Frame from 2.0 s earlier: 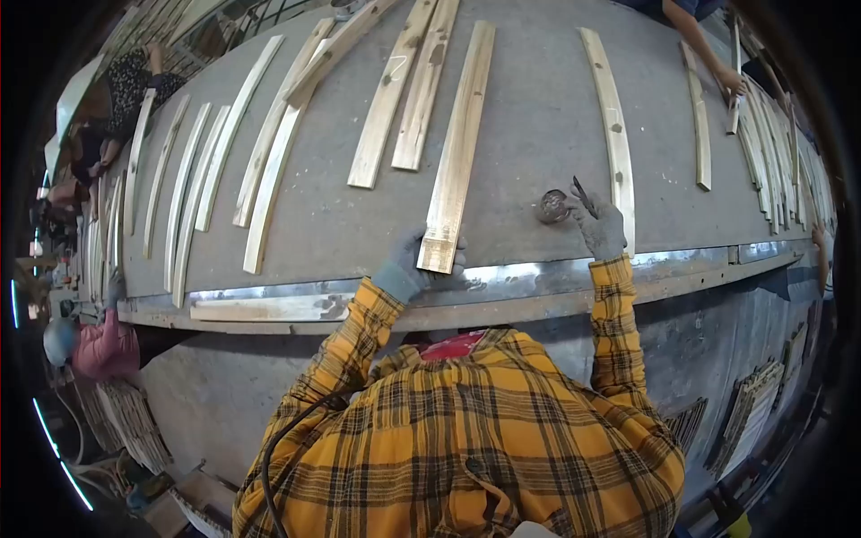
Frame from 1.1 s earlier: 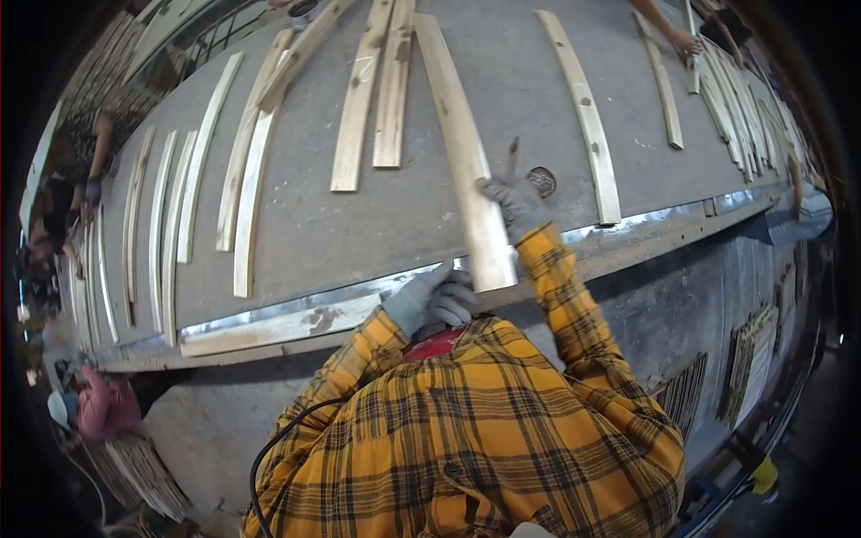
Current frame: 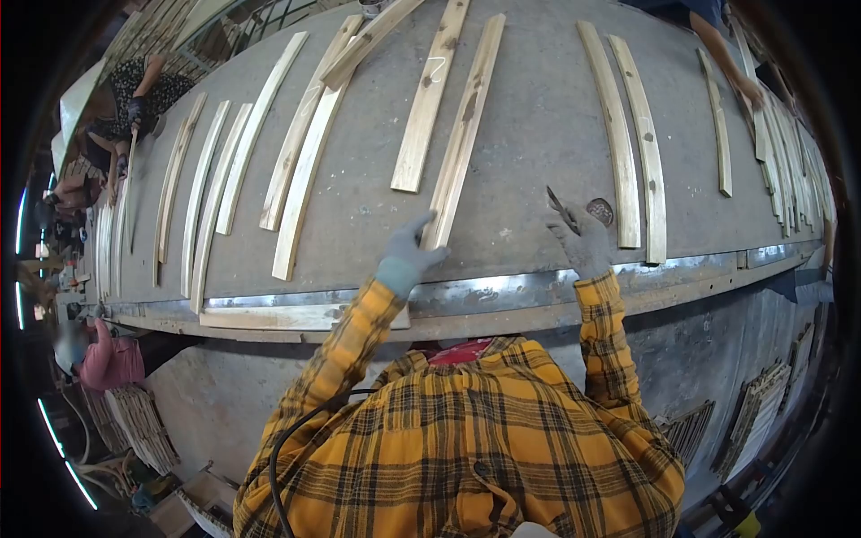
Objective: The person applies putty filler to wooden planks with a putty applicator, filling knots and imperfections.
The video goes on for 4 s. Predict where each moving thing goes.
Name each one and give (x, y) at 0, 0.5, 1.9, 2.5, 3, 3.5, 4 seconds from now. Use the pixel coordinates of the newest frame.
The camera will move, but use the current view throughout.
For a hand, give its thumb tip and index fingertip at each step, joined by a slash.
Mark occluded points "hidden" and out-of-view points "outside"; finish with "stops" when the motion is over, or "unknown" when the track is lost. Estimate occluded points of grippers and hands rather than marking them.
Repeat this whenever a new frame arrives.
putty knife: (562, 211) (491, 208) (661, 166) (617, 184) (470, 227) (468, 228) (369, 205)
small round putty can: (599, 213) (599, 213) (606, 215) (474, 228) (462, 224) stops
knotty wooden plank: (468, 128) (428, 207) (621, 134) (592, 132) (578, 135) stops
chalk-marked wooden plank: (430, 91) (430, 91) (430, 91) (430, 91) (431, 76) (345, 201) (313, 249)
left hand: (445, 253)/(430, 217) (385, 312)/(417, 307) (595, 236)/(609, 191) (467, 244)/(479, 192) (425, 169)/(397, 135) (310, 314)/(312, 279) (282, 365)/(276, 331)
right hand: (551, 222)/(559, 205) (477, 218)/(474, 223) (643, 190)/(645, 186) (610, 193)/(621, 184) (467, 252)/(485, 207) (454, 238)/(473, 201) (378, 217)/(365, 192)

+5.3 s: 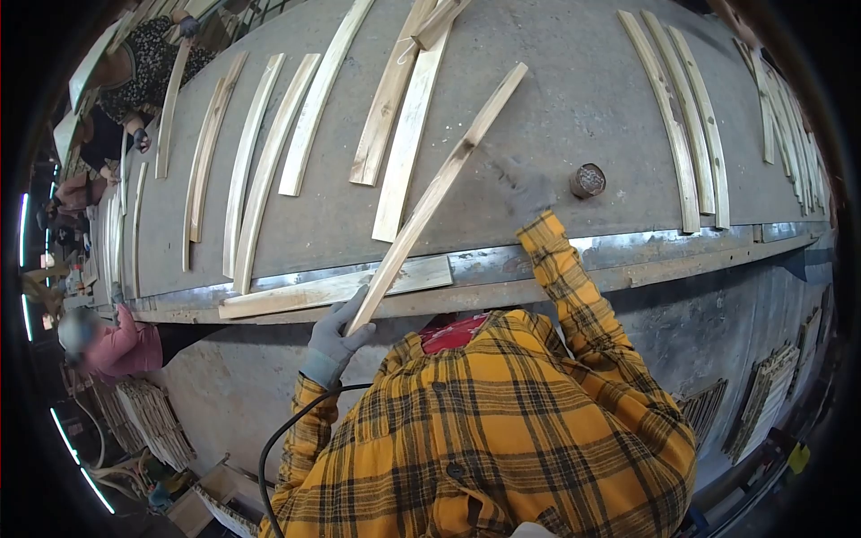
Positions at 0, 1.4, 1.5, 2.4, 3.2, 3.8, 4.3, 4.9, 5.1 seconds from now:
putty knife: (492, 161) (503, 191) (491, 185) (640, 135) (660, 122) (591, 165) (482, 150) (381, 202) (409, 190)
small round putty can: (587, 180) (587, 180) (587, 180) (587, 180) (587, 180) (593, 179) (488, 160) (495, 161) (495, 161)
chalk-marked wooden plank: (437, 192) (469, 157) (477, 155) (623, 72) (644, 86) stops
whitish wooden plank: (412, 128) (412, 128) (412, 128) (420, 114) (625, 90) (622, 83) stops
tan knotty wooden plank: (386, 94) (386, 94) (386, 94) (386, 94) (405, 62) (364, 154) (341, 210) (383, 178) (398, 167)
left hand: (373, 329)/(364, 291) (428, 238)/(456, 264) (438, 240)/(468, 263) (409, 225)/(386, 189) (402, 162)/(372, 137) (327, 277)/(321, 244) (293, 310)/(325, 297) (362, 279)/(388, 279) (372, 275)/(398, 277)
right hand: (500, 174)/(483, 148) (484, 206)/(480, 199) (480, 206)/(475, 195) (629, 143)/(647, 122) (656, 137)/(661, 133) (584, 186)/(597, 155) (477, 171)/(499, 125) (360, 228)/(369, 226) (382, 219)/(390, 214)

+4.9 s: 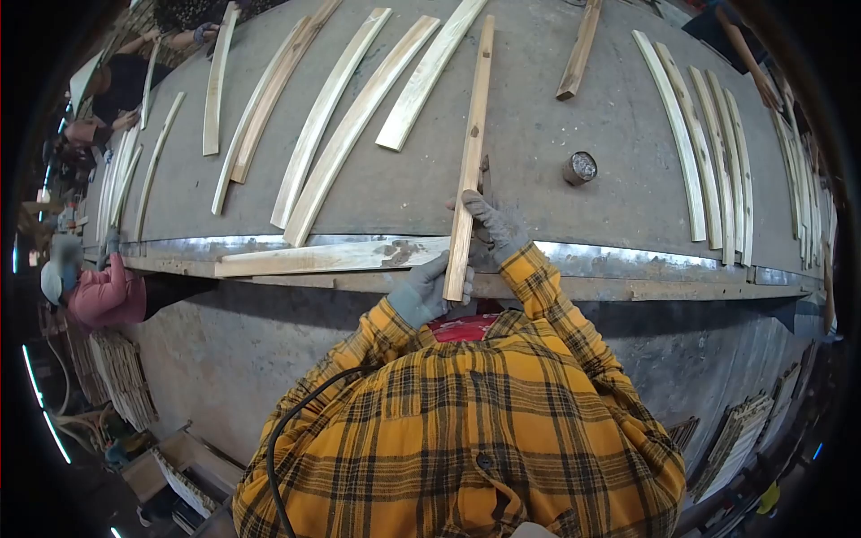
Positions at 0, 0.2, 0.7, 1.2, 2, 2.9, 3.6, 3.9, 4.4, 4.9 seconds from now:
putty knife: (486, 178) (512, 174) (673, 178) (536, 154) (541, 192) (663, 177) (521, 158) (473, 144) (546, 110) (601, 161)
tan knotty wooden plank: (471, 159) (490, 151) (653, 127) (662, 132) stops
whitish wooden plank: (428, 70) (428, 70) (445, 51) (471, 123) (507, 129) (650, 135) (639, 121) stops
cream and tan wooden plank: (354, 128) (354, 128) (354, 128) (354, 128) (360, 119) (379, 110) (402, 157) (442, 151) (533, 104) (537, 95)
whitish wooden plank: (324, 114) (324, 114) (324, 114) (324, 114) (324, 114) (324, 114) (324, 114) (324, 114) (351, 89) (366, 138)
left hand: (445, 250)/(471, 255) (464, 247)/(483, 255) (411, 141)/(391, 114) (445, 213)/(474, 209) (360, 184)/(343, 163) (341, 196)/(326, 171) (383, 190)/(423, 196) (421, 200)/(433, 200) (332, 176)/(314, 157) (357, 172)/(383, 173)
right hand: (466, 196)/(459, 199) (487, 194)/(481, 193) (653, 191)/(672, 169) (521, 167)/(515, 155) (515, 209)/(532, 183) (647, 191)/(664, 186) (501, 170)/(501, 159) (445, 161)/(445, 158) (531, 117)/(552, 111) (588, 184)/(613, 136)

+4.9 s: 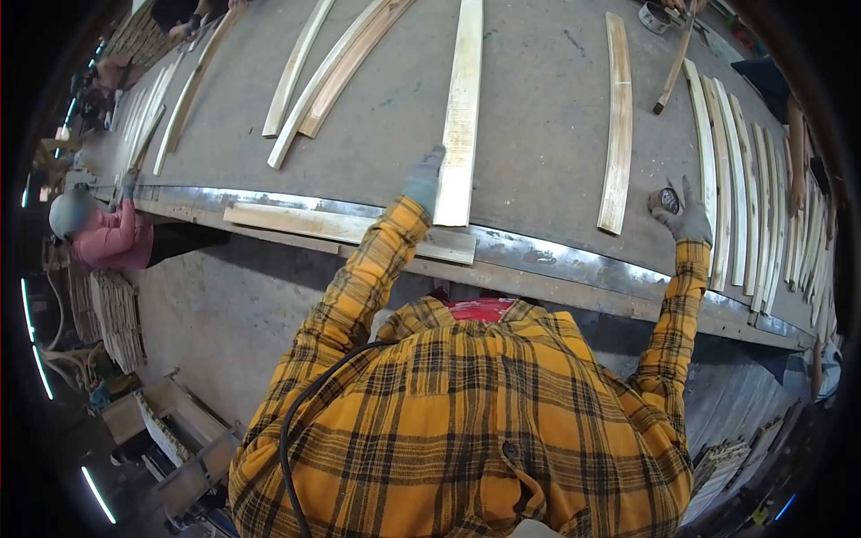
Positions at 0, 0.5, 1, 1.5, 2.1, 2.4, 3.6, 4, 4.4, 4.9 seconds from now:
putty knife: (674, 195) (665, 189) (528, 137) (443, 122) (320, 106) (354, 97) (559, 108) (395, 74) (373, 69) (369, 68)
small round putty can: (663, 204) (664, 203) (524, 153) (424, 128) (440, 117) stops
whitish wooden plank: (461, 114) (564, 102) (557, 80) stops
pale chalk-marked wooden plank: (320, 74) (320, 74) (325, 58) (281, 86) (289, 106) (325, 101) (514, 73) stops
reddish wooden plank: (350, 65) (350, 65) (350, 65) (350, 65) (350, 65) (350, 65) (346, 77) (296, 123) (290, 133) (297, 127)
left hand: (445, 148)/(469, 155) (572, 155)/(554, 139) (288, 130)/(285, 124) (275, 151)/(294, 155) (281, 179)/(285, 200) (297, 181)/(313, 189) (318, 160)/(326, 144) (252, 229)/(264, 208) (244, 239)/(249, 220) (240, 235)/(244, 215)
right hand: (659, 213)/(688, 175) (658, 208)/(673, 188) (515, 160)/(529, 131) (420, 133)/(440, 113) (299, 124)/(309, 123) (337, 114)/(339, 122) (550, 123)/(558, 114) (396, 83)/(392, 68) (380, 84)/(373, 72) (379, 80)/(371, 69)

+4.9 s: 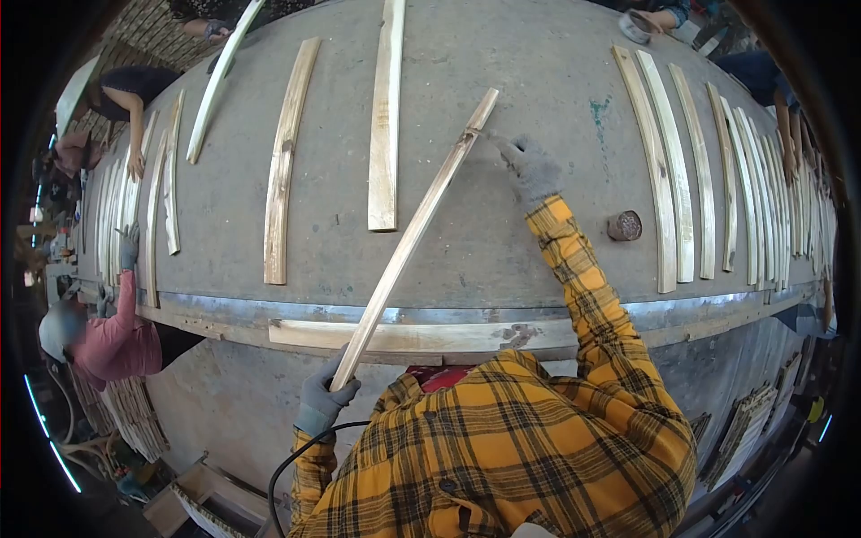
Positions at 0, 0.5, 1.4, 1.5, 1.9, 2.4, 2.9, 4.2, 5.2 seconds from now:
putty knife: (492, 140) (490, 145) (488, 148) (492, 152) (487, 150) (496, 148) (491, 142) (496, 285) (660, 228)
reddish wooden plank: (417, 229) (418, 226) (418, 220) (415, 220) (413, 221) (412, 219) (409, 219) (500, 211) (657, 138)
left hand: (358, 383)/(345, 350) (350, 380)/(341, 344) (342, 376)/(344, 347) (340, 373)/(342, 343) (336, 370)/(336, 337) (331, 364)/(328, 326) (326, 357)/(323, 319) (457, 340)/(448, 282) (397, 260)/(390, 236)
right hand: (509, 157)/(495, 142) (513, 163)/(494, 140) (502, 168)/(494, 154) (509, 175)/(500, 160) (501, 170)/(494, 162) (514, 167)/(498, 150) (509, 162)/(494, 141) (478, 272)/(474, 274) (656, 233)/(680, 197)

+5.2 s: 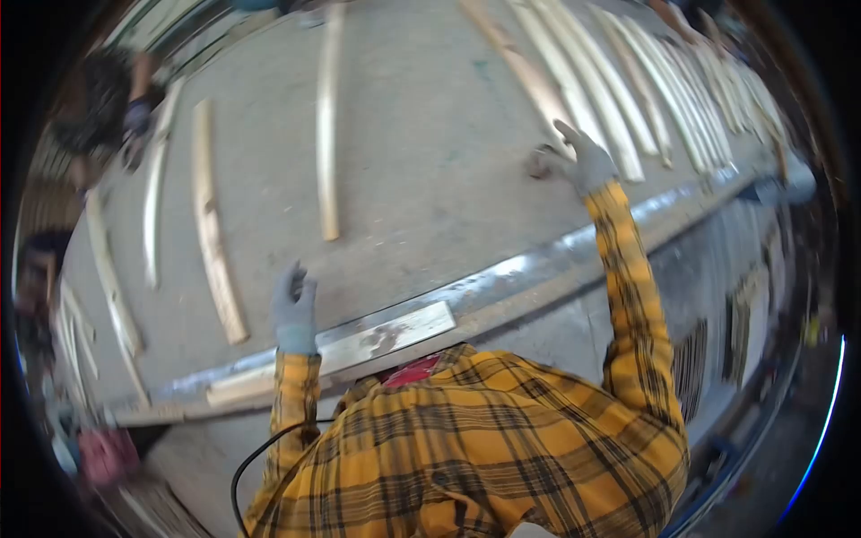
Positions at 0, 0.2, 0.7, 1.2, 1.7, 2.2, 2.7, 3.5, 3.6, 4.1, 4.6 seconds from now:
putty knife: (554, 155) (532, 138) (543, 161) (532, 172) (207, 294) (150, 307) (150, 302) (149, 298) (150, 302) (150, 311) (152, 300)
small round putty can: (541, 164) (532, 162) (544, 166) (530, 175) (190, 309) (128, 339) stops
tan plank with knot and chalk squiggle: (210, 222) (210, 222) (206, 201) (185, 270) (164, 296) (153, 314) (151, 313) stops
left hand: (313, 279)/(301, 259) (253, 289)/(236, 277) (236, 300)/(204, 291) (197, 350)/(206, 337) (175, 397)/(162, 372) (165, 404)/(153, 381) (163, 405)/(152, 383) (156, 403)/(144, 377) (156, 403)/(144, 376) (153, 401)/(139, 372) (147, 399)/(136, 371)
right hand: (552, 161)/(563, 118) (517, 171)/(526, 113) (539, 163)/(549, 123) (523, 175)/(526, 155) (213, 303)/(206, 270) (164, 317)/(148, 306) (169, 317)/(151, 303) (165, 310)/(149, 300) (167, 312)/(150, 303) (164, 319)/(154, 314) (167, 313)/(155, 304)

